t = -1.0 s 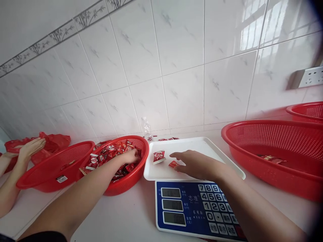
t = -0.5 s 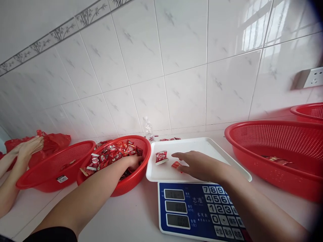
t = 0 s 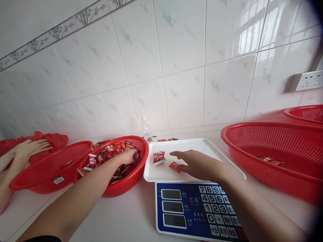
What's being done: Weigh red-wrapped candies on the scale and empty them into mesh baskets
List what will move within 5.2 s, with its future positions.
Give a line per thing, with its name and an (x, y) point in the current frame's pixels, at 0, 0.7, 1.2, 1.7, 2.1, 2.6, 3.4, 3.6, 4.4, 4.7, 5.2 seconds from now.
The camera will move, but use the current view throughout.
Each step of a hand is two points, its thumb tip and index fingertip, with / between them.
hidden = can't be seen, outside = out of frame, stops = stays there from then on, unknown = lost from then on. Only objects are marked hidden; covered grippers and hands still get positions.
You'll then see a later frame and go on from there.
red wrapped candy: hidden hidden hidden hidden (142, 142) (165, 148) stops
red and white candy packet: hidden hidden hidden hidden hidden hidden (135, 162) (130, 157) (162, 151) stops
left hand: (136, 161)/(137, 155) (165, 171)/(168, 157) (140, 164)/(140, 159) (138, 169)/(138, 165) (146, 149)/(145, 145) (161, 146)/(162, 151) (135, 170)/(138, 164) (134, 162)/(133, 156) (153, 144)/(151, 141) (158, 148)/(155, 148) (154, 146)/(154, 142)

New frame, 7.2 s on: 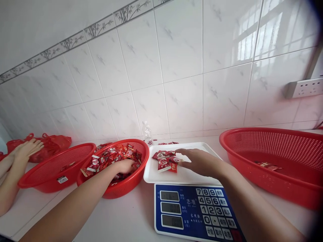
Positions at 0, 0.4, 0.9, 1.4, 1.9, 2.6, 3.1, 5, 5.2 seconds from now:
red candy packet with white edge: (164, 164) (164, 164) (164, 164) (164, 164) (164, 164) (164, 164) (171, 161) hidden (171, 161)
small orange-red candy packet: hidden (148, 149) (152, 164) (152, 164) (152, 164) (158, 164) hidden hidden hidden
left hand: (135, 169)/(134, 171) (150, 151)/(149, 155) (138, 155)/(137, 157) (137, 173)/(141, 171) (137, 169)/(140, 168) (153, 163)/(155, 169) (182, 165)/(175, 151) unknown
right hand: (179, 161)/(175, 152) (179, 162)/(175, 152) (179, 162)/(174, 152) (171, 172)/(161, 171) (182, 168)/(176, 159) (193, 173)/(185, 166) stops

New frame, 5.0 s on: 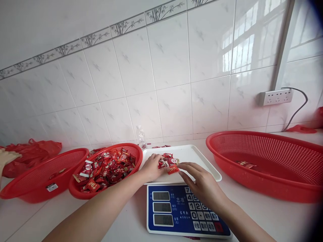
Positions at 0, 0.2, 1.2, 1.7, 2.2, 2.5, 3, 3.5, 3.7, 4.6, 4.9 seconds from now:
red candy packet with white edge: hidden (162, 162) (147, 148) (72, 149) hidden hidden hidden hidden hidden hidden hidden
small orange-red candy packet: (173, 170) (173, 170) (173, 170) (173, 170) (173, 170) (173, 170) (172, 173) (175, 168) (167, 166) hidden hidden

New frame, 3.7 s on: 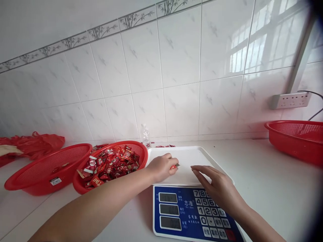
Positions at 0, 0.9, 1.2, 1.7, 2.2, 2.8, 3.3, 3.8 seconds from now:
red candy packet with white edge: hidden hidden hidden hidden (148, 155) (166, 172) stops
small red wrapped candy: hidden hidden hidden hidden (140, 148) (159, 159) stops
left hand: (176, 168)/(175, 168) (89, 151)/(88, 148) (128, 165)/(132, 161) (130, 175)/(135, 171) (146, 155)/(146, 149) (158, 158)/(159, 150) unknown
right hand: (196, 171)/(191, 169) (195, 176)/(192, 169) (191, 176)/(189, 172) stops

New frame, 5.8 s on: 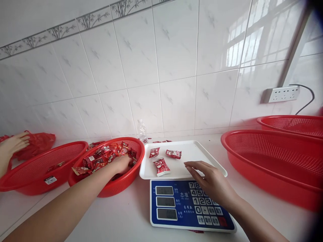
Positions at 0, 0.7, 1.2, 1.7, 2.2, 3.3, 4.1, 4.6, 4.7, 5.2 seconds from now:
long red and white candy: (174, 154) (176, 152) (140, 137) hidden hidden hidden hidden hidden hidden hidden
small orange-red candy packet: hidden hidden hidden hidden hidden (110, 150) (153, 164) stops
dark red wrapped candy: hidden hidden hidden hidden hidden hidden hidden hidden (108, 174) (131, 145)

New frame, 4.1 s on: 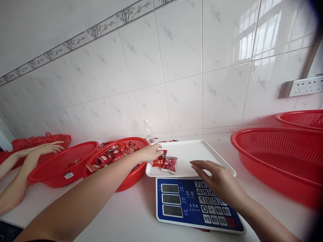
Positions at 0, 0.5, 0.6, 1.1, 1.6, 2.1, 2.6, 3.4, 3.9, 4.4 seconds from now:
red candy packet with white edge: (170, 164) (170, 164) (170, 164) (170, 164) (170, 164) (170, 164) (170, 164) (155, 167) hidden hidden
small orange-red candy packet: (158, 162) (158, 163) (158, 163) (158, 163) (158, 163) (159, 168) (160, 172) (150, 162) (153, 163) (153, 162)
dark red wrapped candy: hidden hidden (117, 171) (137, 145) (161, 161) (168, 162) (166, 167) (165, 166) (164, 166) (165, 160)
left hand: (164, 153)/(163, 149) (117, 179)/(119, 173) (117, 178)/(118, 174) (139, 147)/(138, 146) (157, 144)/(160, 141) (179, 167)/(172, 152) (171, 150)/(168, 144) (135, 169)/(137, 156) (135, 168)/(137, 155) (139, 168)/(139, 155)
right hand: (195, 166)/(190, 164) (194, 168)/(189, 165) (193, 167)/(189, 165) (194, 168)/(189, 165) (194, 167)/(188, 165) (195, 167)/(188, 165) (193, 169)/(187, 166) (155, 175)/(151, 158) (150, 159)/(153, 149) (159, 167)/(164, 148)

